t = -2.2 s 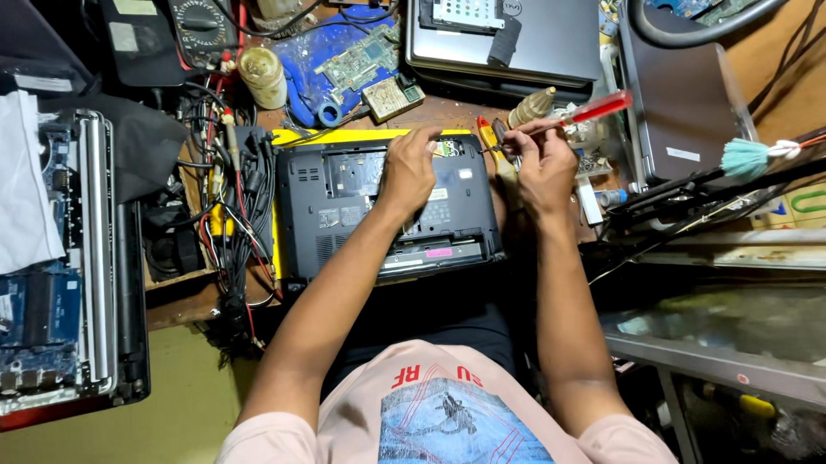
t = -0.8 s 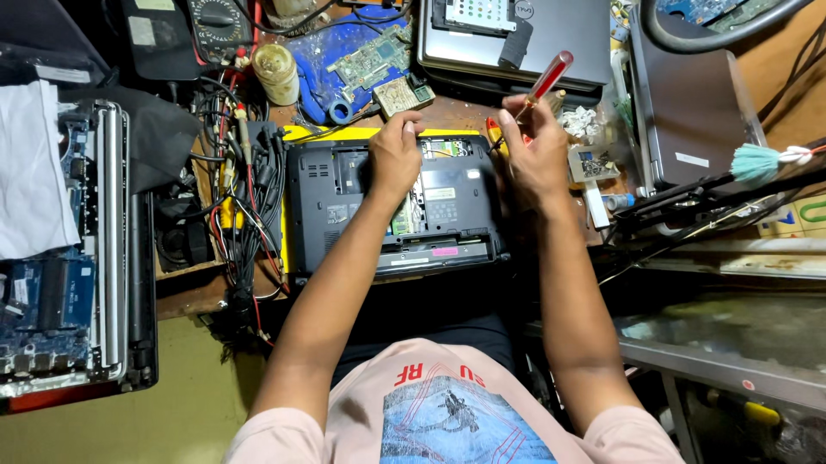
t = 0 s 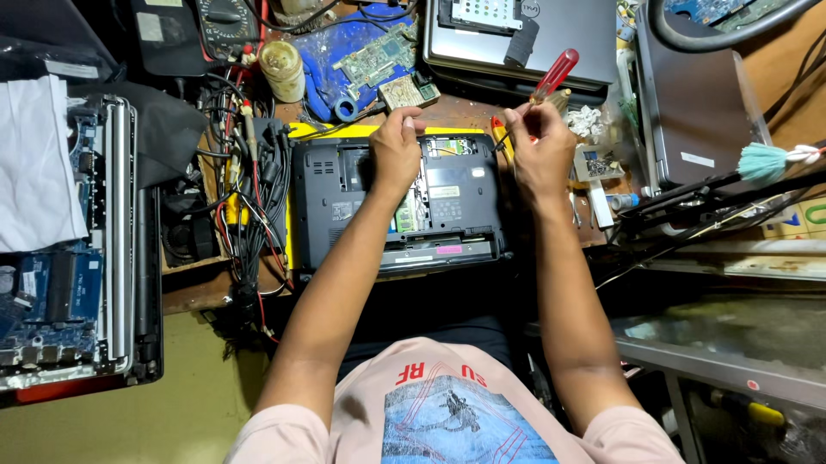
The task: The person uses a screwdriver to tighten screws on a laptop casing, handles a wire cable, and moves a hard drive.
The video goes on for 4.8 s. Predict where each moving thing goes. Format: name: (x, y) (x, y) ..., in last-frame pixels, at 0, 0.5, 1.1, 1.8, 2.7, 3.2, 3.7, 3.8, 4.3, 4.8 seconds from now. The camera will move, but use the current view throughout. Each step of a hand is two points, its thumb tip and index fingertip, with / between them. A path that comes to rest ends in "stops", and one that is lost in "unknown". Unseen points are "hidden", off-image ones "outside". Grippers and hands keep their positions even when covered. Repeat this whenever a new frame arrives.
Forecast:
red-handled screwdriver: (538, 95) (543, 93) (534, 80) (516, 95) (474, 114) stops
left hand: (405, 120)/(419, 113) (407, 120)/(419, 112) (409, 120)/(419, 113) (413, 125)/(426, 117) (391, 112)/(394, 115) (386, 109)/(391, 114) (398, 113)/(402, 118) (380, 104)/(386, 109) (375, 101)/(379, 107) (378, 103)/(378, 108)
right hand: (507, 109)/(517, 115) (521, 104)/(539, 84) (532, 75)/(555, 51) (547, 66)/(576, 53) (484, 106)/(486, 106) (490, 103)/(491, 106) (491, 102)/(490, 104) (493, 103)/(493, 105) (498, 103)/(496, 102) (496, 109)/(499, 106)

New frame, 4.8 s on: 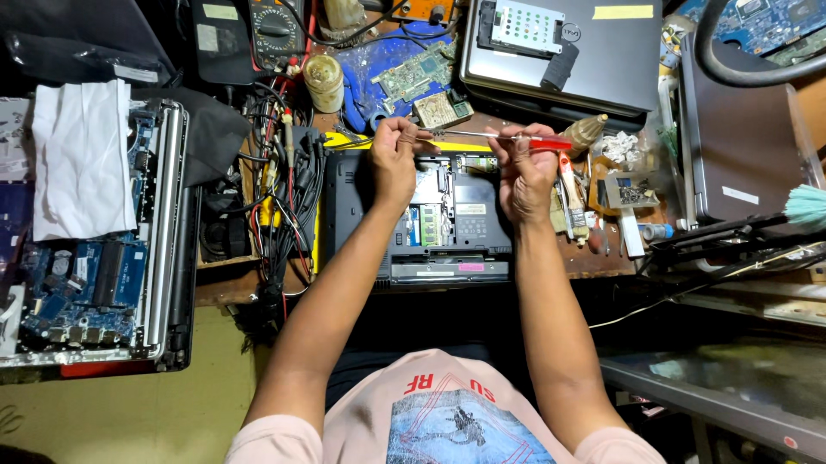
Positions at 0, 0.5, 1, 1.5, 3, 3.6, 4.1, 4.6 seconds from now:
red-handled screwdriver: (510, 138) (500, 144) (497, 143) (517, 132) (534, 114) (541, 126) (539, 121) (504, 112)
left hand: (412, 122)/(412, 127) (401, 119)/(403, 122) (394, 116)/(400, 125) (431, 135)/(430, 130) (458, 152)/(451, 143) (439, 139)/(445, 138) (438, 139)/(438, 125) (438, 141)/(443, 130)
right hand: (529, 135)/(533, 131) (510, 141)/(521, 139) (504, 144)/(518, 142) (498, 127)/(509, 122) (507, 116)/(507, 115) (529, 120)/(529, 121) (519, 114)/(517, 119) (484, 117)/(489, 120)

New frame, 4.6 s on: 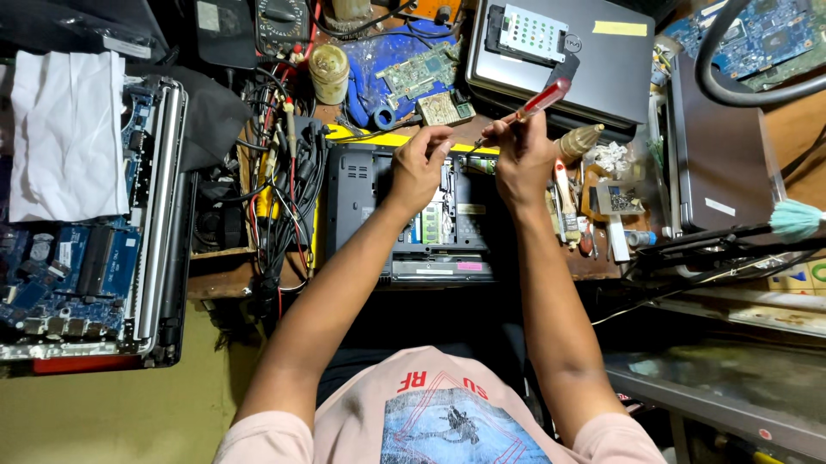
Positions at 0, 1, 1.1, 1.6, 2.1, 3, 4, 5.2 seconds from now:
red-handled screwdriver: (519, 115) (527, 94) (529, 99) (529, 85) (520, 94) (490, 172) (489, 177) (515, 205)
left hand: (448, 140)/(453, 129) (501, 138)/(498, 119) (506, 134)/(500, 124) (500, 129)/(501, 108) (502, 126)/(488, 145) (412, 189)/(411, 181) (394, 164)/(392, 168) (396, 171)/(395, 156)
right hand: (499, 119)/(503, 123) (509, 81)/(537, 92) (505, 76)/(539, 98) (512, 72)/(526, 79) (517, 100)/(519, 91) (464, 172)/(467, 172) (473, 172)/(471, 174) (475, 183)/(478, 183)

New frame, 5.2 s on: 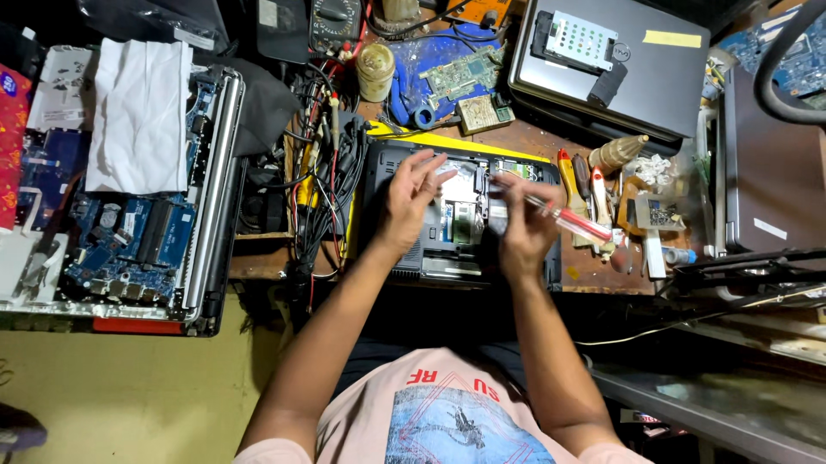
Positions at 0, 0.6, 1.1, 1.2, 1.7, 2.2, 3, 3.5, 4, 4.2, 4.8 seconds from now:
red-handled screwdriver: (552, 210) (537, 118) (525, 117) (534, 111) (539, 102) (532, 89) (555, 162) (554, 161) (555, 165) (557, 168) (558, 174)
left hand: (435, 170)/(435, 155) (446, 181)/(446, 161) (488, 148)/(494, 140) (489, 136)/(495, 146) (511, 144)/(508, 138) (488, 141)/(508, 138) (488, 161)/(493, 149) (493, 157)/(489, 144) (495, 154)/(490, 152) (486, 143)/(488, 152) (471, 130)/(467, 133)
right hand: (514, 186)/(517, 185) (506, 126)/(512, 131) (489, 120)/(510, 152) (492, 120)/(514, 148) (511, 93)/(551, 104) (527, 92)/(530, 88) (535, 156)/(539, 157) (540, 154)/(542, 157) (528, 156)/(527, 157) (531, 158)/(530, 157) (538, 163)/(545, 164)

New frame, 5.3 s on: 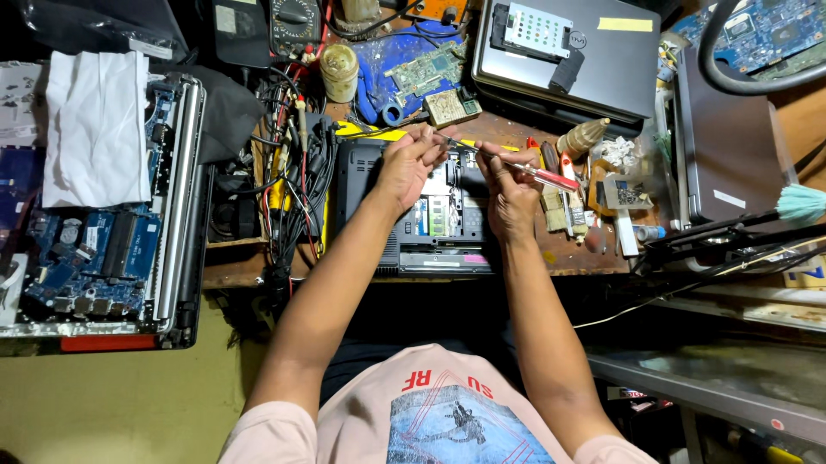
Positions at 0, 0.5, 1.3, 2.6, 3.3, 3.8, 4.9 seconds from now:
red-handled screwdriver: (519, 166) (496, 117) (406, 91) (389, 62) (406, 65) (498, 138) (501, 144)
left hand: (432, 124)/(434, 131) (363, 116)/(370, 109) (407, 124)/(396, 112) (387, 115)/(401, 114) (396, 130)/(404, 127) (425, 145)/(436, 131) (432, 139)/(426, 136)
right hand: (493, 154)/(504, 156) (468, 124)/(471, 121) (388, 109)/(411, 120) (377, 60)/(381, 25) (400, 66)/(404, 69) (468, 135)/(469, 132) (465, 137)/(463, 134)

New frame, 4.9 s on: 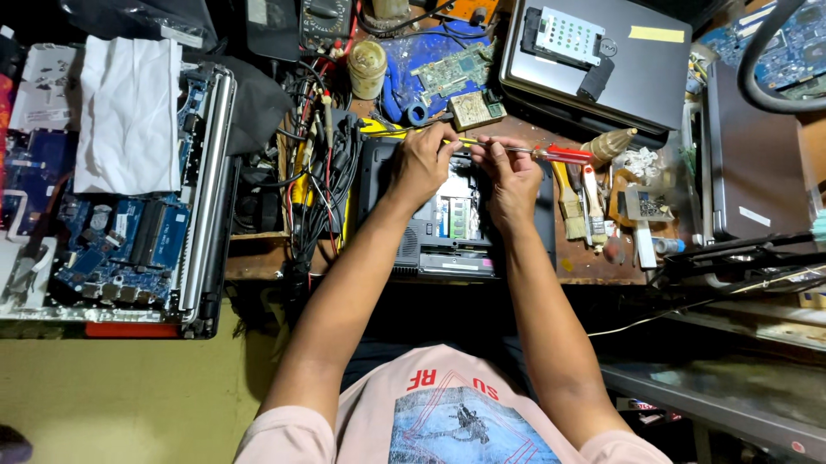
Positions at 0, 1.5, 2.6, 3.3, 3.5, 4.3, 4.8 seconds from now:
red-handled screwdriver: (532, 151) (533, 152) (391, 78) (376, 77) (378, 72) (366, 64) (426, 63)
left hand: (462, 142)/(455, 139) (445, 126)/(449, 134) (366, 116)/(360, 94) (394, 104)/(374, 86) (371, 130)/(385, 103) (368, 116)/(380, 107) (392, 110)/(400, 118)
right hand: (495, 142)/(493, 139) (508, 141)/(504, 139) (365, 107)/(390, 121) (356, 53)/(386, 53) (335, 47)/(416, 75) (366, 68)/(366, 60) (403, 66)/(426, 64)

